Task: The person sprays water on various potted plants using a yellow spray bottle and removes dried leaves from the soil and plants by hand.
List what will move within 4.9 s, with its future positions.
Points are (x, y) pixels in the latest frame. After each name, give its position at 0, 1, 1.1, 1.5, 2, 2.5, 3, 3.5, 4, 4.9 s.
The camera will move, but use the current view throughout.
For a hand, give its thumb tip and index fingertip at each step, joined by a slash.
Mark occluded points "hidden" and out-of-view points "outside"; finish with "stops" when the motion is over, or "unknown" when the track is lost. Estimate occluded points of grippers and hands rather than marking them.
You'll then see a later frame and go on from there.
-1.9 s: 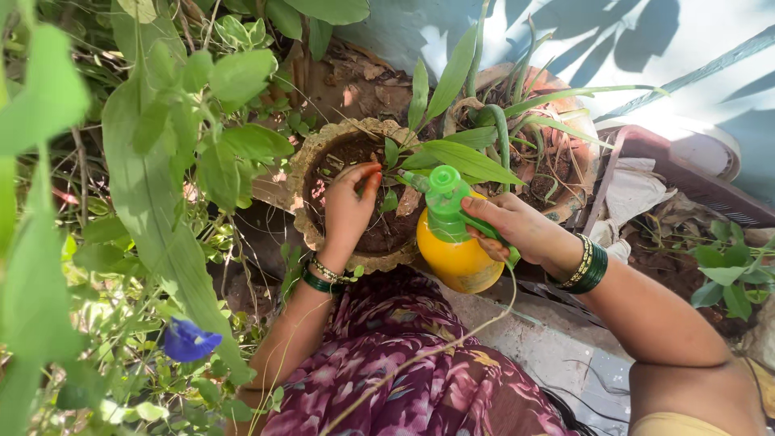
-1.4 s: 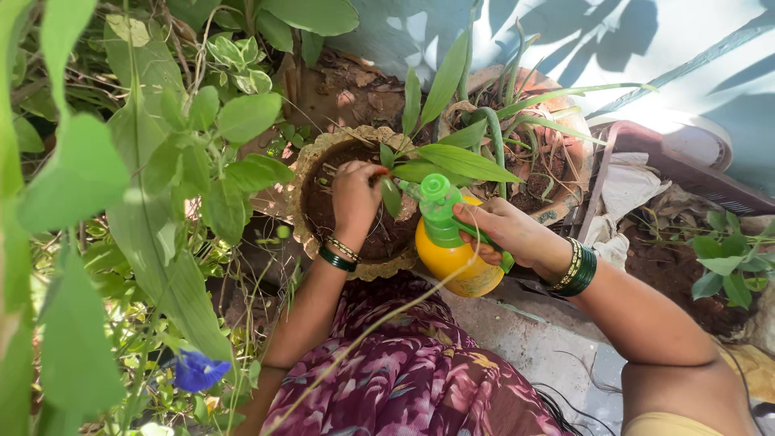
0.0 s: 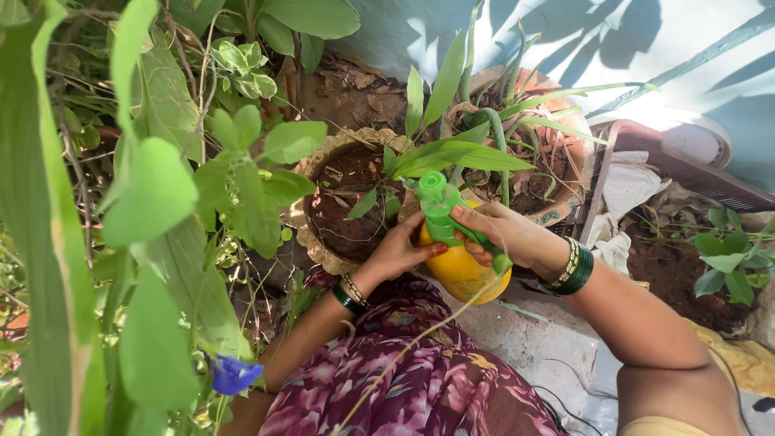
left hand: (445, 250)/(437, 206) (376, 195)/(370, 172) (383, 192)/(378, 170) (366, 177)/(362, 173) (369, 178)/(367, 174) (373, 180)/(369, 178) (375, 175)/(380, 196) (395, 163)/(396, 149) (401, 175)/(402, 155) (391, 165)/(393, 144)
right hand: (457, 209)/(462, 242) (421, 181)/(440, 215) (419, 185)/(438, 215) (418, 182)/(439, 213) (418, 185)/(436, 211) (422, 185)/(438, 210) (419, 185)/(437, 207) (418, 184)/(436, 206) stops

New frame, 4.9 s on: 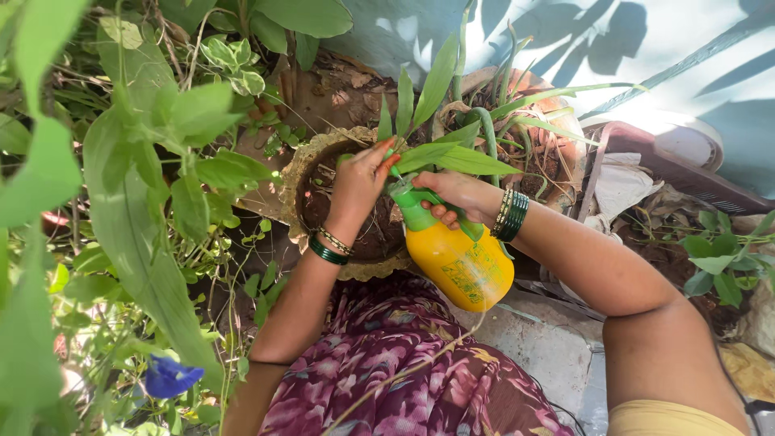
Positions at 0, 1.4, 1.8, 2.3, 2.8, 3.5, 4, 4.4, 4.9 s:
yellow spray bottle with green pump top: (454, 252) (453, 255) (451, 253) (462, 258) (574, 267) (634, 191) (625, 159) stops
left hand: (389, 163)/(391, 141) (392, 170)/(385, 158) (387, 167)/(376, 164) (450, 195)/(444, 187) (565, 228)/(572, 197) (533, 147)/(540, 125) (512, 131)/(507, 100) (498, 125)/(487, 97) (511, 123)/(507, 101)
right hand: (412, 181)/(430, 204) (406, 187)/(422, 209) (406, 189)/(422, 211) (457, 214)/(466, 238) (605, 250)/(611, 290) (661, 126)/(666, 164) (637, 81)/(649, 115) (631, 74)/(643, 110) (633, 82)/(644, 117)

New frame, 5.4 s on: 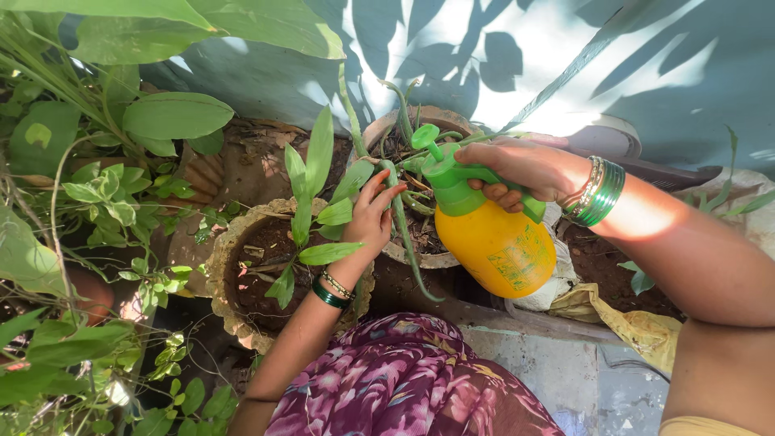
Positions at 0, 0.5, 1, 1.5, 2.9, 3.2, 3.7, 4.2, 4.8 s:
yellow spray bottle with green pump top: (489, 230) (489, 230) (491, 231) (493, 230) (502, 240) (509, 234) (485, 204) (463, 205) (458, 214)
left hand: (383, 212)/(403, 184) (393, 206)/(404, 185) (374, 141)/(379, 127) (391, 130)/(376, 142) (409, 229)/(398, 215) (412, 228)/(396, 198) (427, 230)/(405, 191) (430, 238)/(410, 199) (431, 241)/(413, 207)
right hand: (460, 155)/(480, 182) (456, 153)/(478, 181) (459, 152)/(482, 181) (466, 150)/(488, 179) (524, 181)/(533, 223) (593, 201)/(563, 237) (574, 205)/(549, 240) (533, 214)/(523, 241) (541, 187)/(548, 177)

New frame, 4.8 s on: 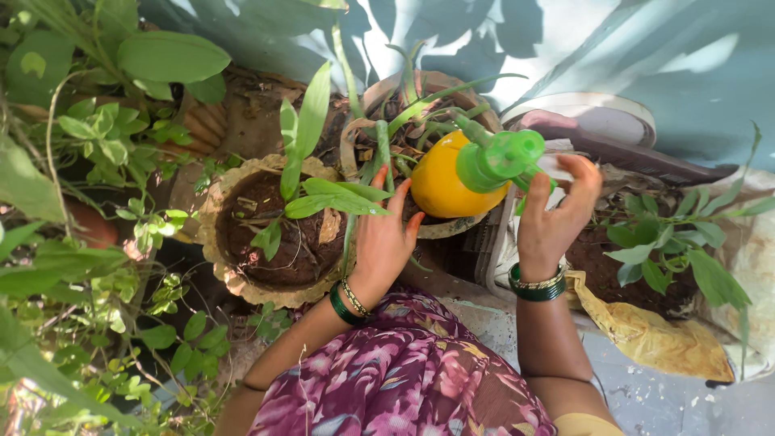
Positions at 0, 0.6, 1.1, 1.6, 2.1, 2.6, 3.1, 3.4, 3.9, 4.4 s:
bunch of dried brown leaves: (329, 226) (329, 226) (320, 237) (310, 249) (301, 260) (301, 259) (309, 264) (317, 264) (318, 253) (321, 258)
left hand: (418, 218)/(403, 182) (273, 274)/(270, 262) (244, 279)/(240, 266) (232, 284)/(226, 275) (248, 284)/(215, 279) (241, 285)/(208, 267) (232, 287)/(235, 276) (225, 286)/(221, 269) (236, 273)/(230, 259) (239, 277)/(238, 270)
right hand: (533, 171)/(542, 162) (264, 282)/(255, 276) (258, 266)/(250, 255) (262, 267)/(264, 258) (247, 275)/(248, 269) (240, 283)/(242, 267) (243, 286)/(235, 275) (253, 284)/(250, 275) (247, 281)/(242, 262) (254, 284)/(248, 265)

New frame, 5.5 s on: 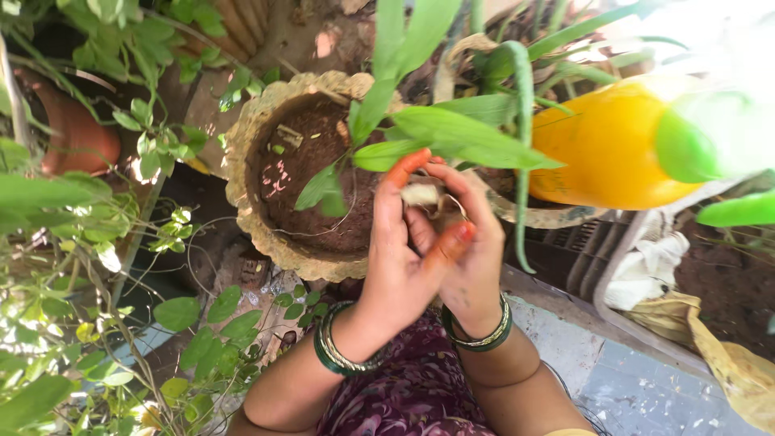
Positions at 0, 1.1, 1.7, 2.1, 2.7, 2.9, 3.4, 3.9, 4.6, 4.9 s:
yellow spray bottle with green pump top: (624, 145) (624, 145) (624, 145) (624, 145) (624, 145) (624, 145) (624, 145) (624, 145) (657, 143) (668, 143)
bunch of dried brown leaves: (423, 196) hidden (748, 178) outside (706, 231) (685, 221) (685, 221) (685, 221) hidden hidden
left hand: (467, 228)/(425, 160) outside outside outside outside/(754, 196) outside/(752, 189) outside outside outside outside
right hand: (415, 214)/(436, 169) outside outside outside outside outside outside outside outside outside

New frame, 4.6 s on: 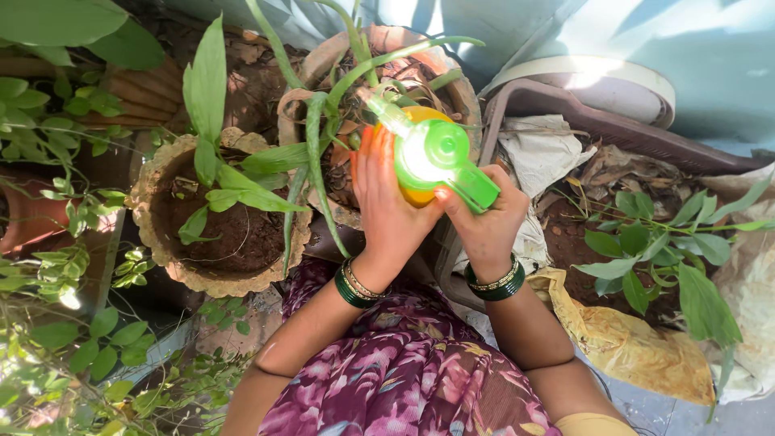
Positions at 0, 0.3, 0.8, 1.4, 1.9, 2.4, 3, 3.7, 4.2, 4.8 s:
yellow spray bottle with green pump top: (419, 155) (410, 160) (246, 232) (117, 277) (142, 247) (165, 266) (185, 271) stops
left hand: (449, 189)/(387, 131) (432, 196)/(377, 142) (227, 316)/(26, 298) (34, 352)/outside (82, 291)/(5, 299) (84, 373)/(79, 375) (320, 296)/(317, 259) (405, 196)/(389, 166) (394, 215)/(388, 188) (382, 197)/(385, 179)
right hand: (441, 190)/(463, 175) (426, 204)/(449, 192) (226, 342)/(271, 276) (46, 358)/(100, 313) (57, 291)/(125, 252) (69, 324)/(127, 265) (326, 207)/(328, 199) (409, 185)/(408, 167) (405, 207)/(393, 172) (401, 195)/(393, 174)

